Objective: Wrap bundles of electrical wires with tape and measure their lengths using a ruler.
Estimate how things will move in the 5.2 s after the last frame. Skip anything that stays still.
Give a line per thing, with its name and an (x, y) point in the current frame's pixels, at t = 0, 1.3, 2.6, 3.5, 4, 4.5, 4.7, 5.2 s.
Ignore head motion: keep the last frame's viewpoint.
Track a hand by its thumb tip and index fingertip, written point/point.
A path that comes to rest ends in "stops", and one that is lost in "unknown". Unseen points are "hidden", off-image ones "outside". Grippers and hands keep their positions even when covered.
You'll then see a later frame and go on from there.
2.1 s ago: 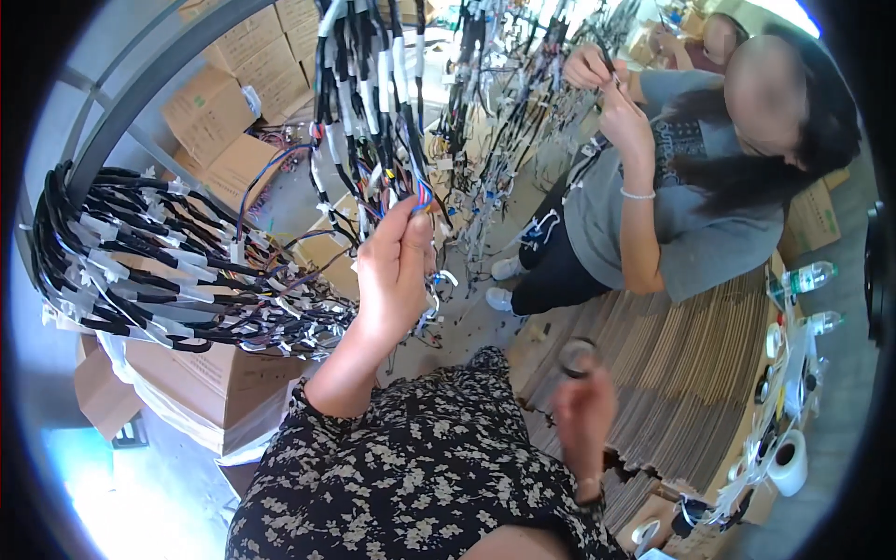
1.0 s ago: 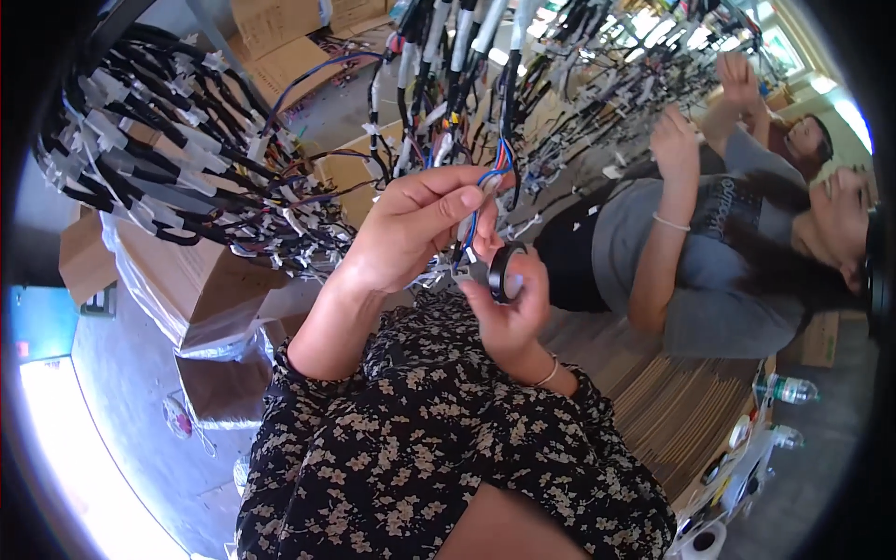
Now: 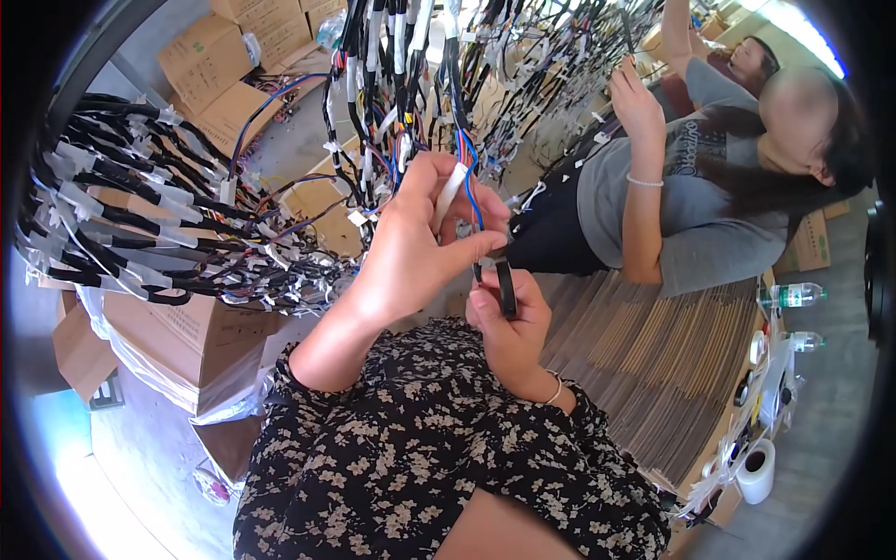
black electrical tape roll: (504, 284) (499, 159) (486, 117) (743, 236) (488, 241) (487, 249) (478, 256) (469, 256)
black wire harness with colored wires: (463, 147) (452, 153) (432, 155) (418, 159) (453, 154) (462, 148) (461, 151) (447, 150)
left hand: (490, 236)/(471, 177) (458, 205)/(454, 208) (429, 185)/(435, 193) (402, 179)/(418, 188) (447, 178)/(463, 190) (459, 174)/(468, 187) (457, 177)/(469, 187) (448, 175)/(459, 180)
right hand: (475, 296)/(482, 280) (464, 189)/(464, 163) (456, 151)/(458, 144) (719, 232)/(659, 255) (489, 280)/(482, 280) (476, 299)/(474, 283) (534, 257)/(545, 215) (631, 479)/(593, 542)

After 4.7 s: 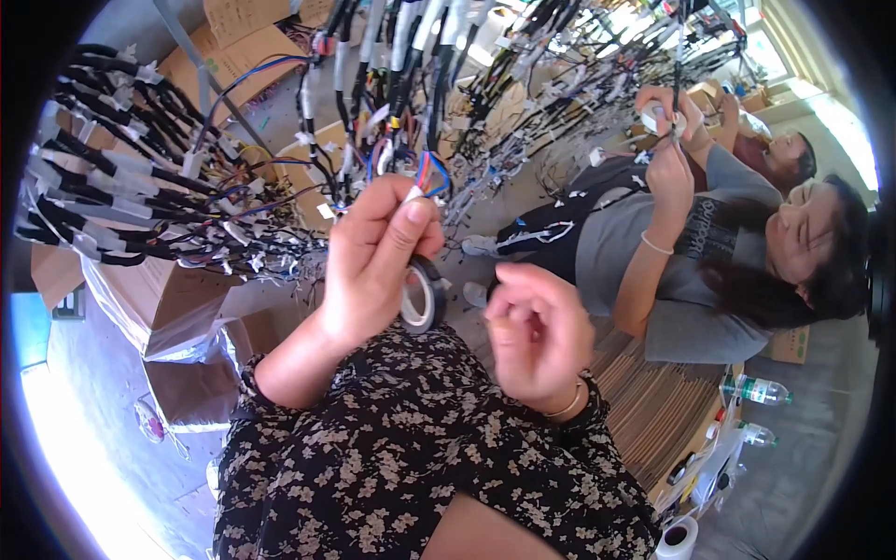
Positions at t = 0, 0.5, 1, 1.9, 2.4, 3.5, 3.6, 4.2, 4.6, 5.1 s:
black electrical tape roll: (421, 294) (409, 295) (408, 290) (413, 293) (429, 299) (412, 197) (413, 196) (431, 211) (433, 225) (428, 207)
black wire harness with colored wires: (431, 174) (413, 171) (416, 169) (428, 173) (413, 166) (415, 194) (416, 193) (411, 198) (410, 195) (413, 191)
left hand: (418, 204)/(430, 215) (405, 201)/(420, 206) (409, 197)/(419, 209) (419, 202)/(429, 212) (402, 196)/(414, 208) (400, 237)/(400, 247) (401, 235)/(400, 248) (404, 246)/(399, 237) (398, 234)/(385, 211) (394, 233)/(382, 206)
right hand: (480, 310)/(504, 269) outside (474, 301)/(473, 266) (450, 210)/(457, 201) (433, 326)/(445, 309) (434, 212)/(371, 161) (433, 214)/(371, 162) (458, 226)/(385, 198) (447, 239)/(387, 189) (426, 225)/(395, 196)

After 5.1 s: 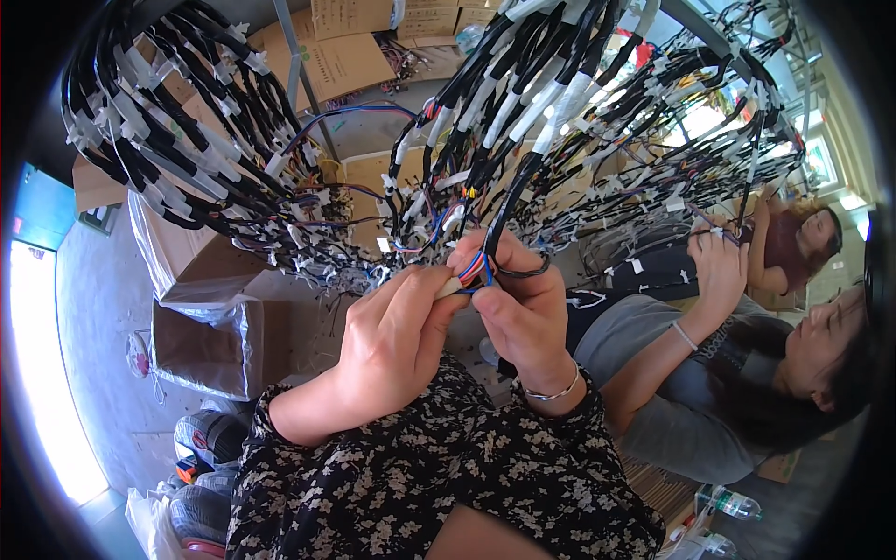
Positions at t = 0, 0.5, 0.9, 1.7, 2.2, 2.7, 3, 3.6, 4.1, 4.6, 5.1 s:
black electrical tape roll: (486, 284) (484, 308) (484, 292) (479, 282) (561, 313) (491, 378) (478, 370) (539, 278) (533, 283) (528, 305) (531, 300)
black wire harness with colored wires: (477, 266) (475, 260) (473, 239) (470, 246) (476, 262) (485, 263) (485, 261) (476, 263) (474, 265) (485, 260) (494, 263)
left hand: (450, 296)/(448, 271) (452, 299)/(452, 291) (453, 270)/(453, 289) (453, 275)/(453, 286) (456, 281)/(461, 302) (470, 288)/(477, 298) (470, 286)/(477, 287) (459, 285)/(470, 296) (461, 289)/(474, 298) (469, 292)/(469, 279) (472, 293)/(471, 276)
right hand: (480, 300)/(460, 264) (466, 281)/(468, 273) (471, 253)/(464, 250) (480, 295)/(468, 245) (522, 300)/(538, 268) (476, 353)/(493, 315) (473, 346)/(487, 305) (503, 276)/(503, 259) (493, 280)/(491, 260) (487, 284)/(505, 271) (500, 271)/(515, 263)

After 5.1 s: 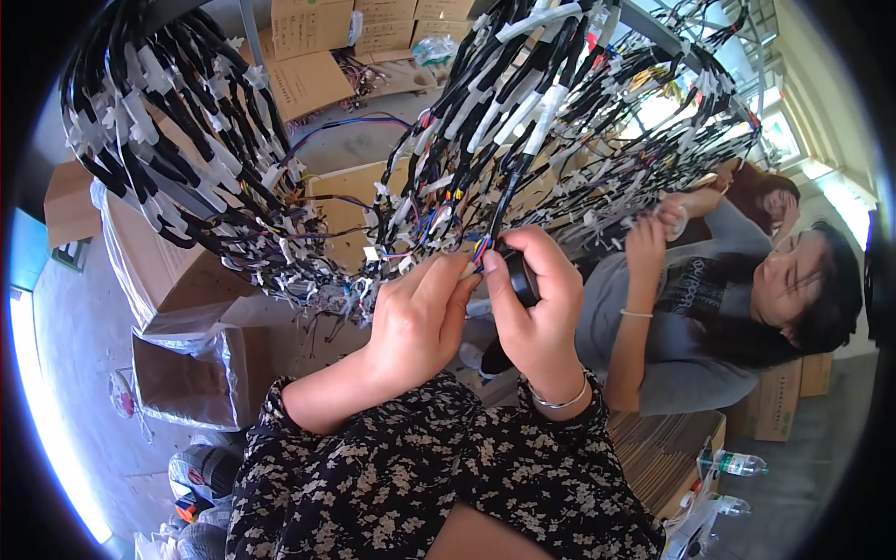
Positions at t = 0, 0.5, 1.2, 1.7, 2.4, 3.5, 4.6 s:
black electrical tape roll: (521, 277) (530, 258) (526, 251) (531, 269) (538, 287) (538, 273) (500, 244)
black wire harness with colored wires: (484, 249) (485, 248) (482, 240) (487, 249) (494, 254) (495, 249) (463, 279)
left hand: (466, 279)/(464, 264) (466, 281)/(462, 267) (463, 274)/(459, 259) (467, 281)/(466, 265) (472, 291)/(473, 279) (464, 285)/(469, 274) (456, 292)/(462, 286)
right hand: (490, 255)/(503, 247) (491, 258)/(498, 238) (491, 248)/(485, 233) (500, 263)/(492, 244) (501, 274)/(511, 259) (491, 281)/(501, 227) (506, 291)/(480, 280)

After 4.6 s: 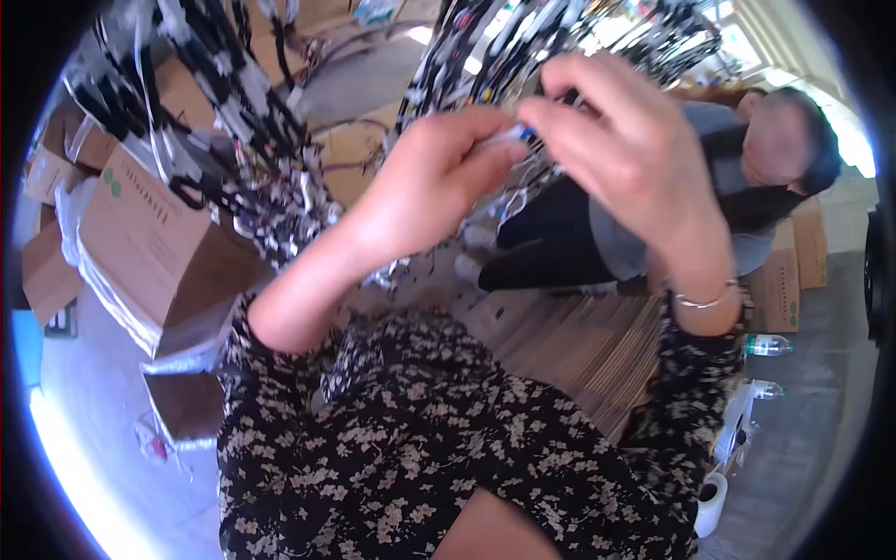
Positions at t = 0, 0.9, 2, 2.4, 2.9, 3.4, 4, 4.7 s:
black electrical tape roll: (557, 87) hidden hidden hidden (671, 553) (755, 348) (764, 375) (593, 133)
black wire harness with colored wires: (524, 132) (523, 119) (526, 101) (527, 95) (505, 90) (506, 96) (557, 126) (562, 118)
pale translucent tape roll: hidden hidden (602, 525) (568, 529) (669, 534) (754, 340) hidden hidden
left hand: (516, 150)/(516, 151) (504, 135)/(507, 144) (549, 101)/(539, 116) (522, 94)/(501, 121) (499, 110)/(505, 112) (499, 108)/(503, 122) (551, 151)/(551, 170) (552, 157)/(558, 166)
right hand: (565, 132)/(551, 113) (556, 146)/(565, 137) (594, 508)/(602, 511) (562, 529)/(563, 535) (672, 547)/(676, 537) (748, 344)/(751, 348) (767, 360)/(770, 362) (558, 135)/(545, 119)

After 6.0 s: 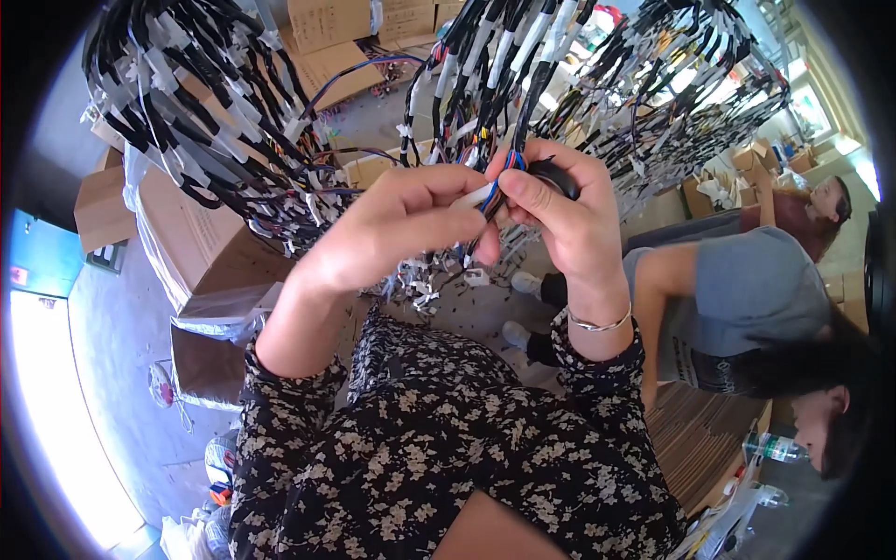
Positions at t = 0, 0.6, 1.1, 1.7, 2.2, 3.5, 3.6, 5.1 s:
black electrical tape roll: (553, 181) (533, 183) (513, 175) (511, 166) (533, 171) (519, 204) (522, 208) (533, 247)
black wire harness with colored wires: (512, 164) (497, 156) (475, 159) (482, 156) (502, 157) (485, 175) (488, 178) (496, 181)
left hand: (483, 216)/(501, 214) (449, 191)/(455, 154) (443, 194)/(444, 158) (441, 193)/(440, 163) (462, 197)/(456, 167) (469, 214)/(458, 194) (472, 216)/(460, 193) (480, 225)/(471, 197)
right hand: (505, 173)/(491, 174) (487, 166)/(480, 161) (487, 177)/(473, 150) (471, 176)/(462, 154) (496, 168)/(481, 168) (503, 248)/(500, 178) (504, 252)/(502, 180) (531, 287)/(517, 220)

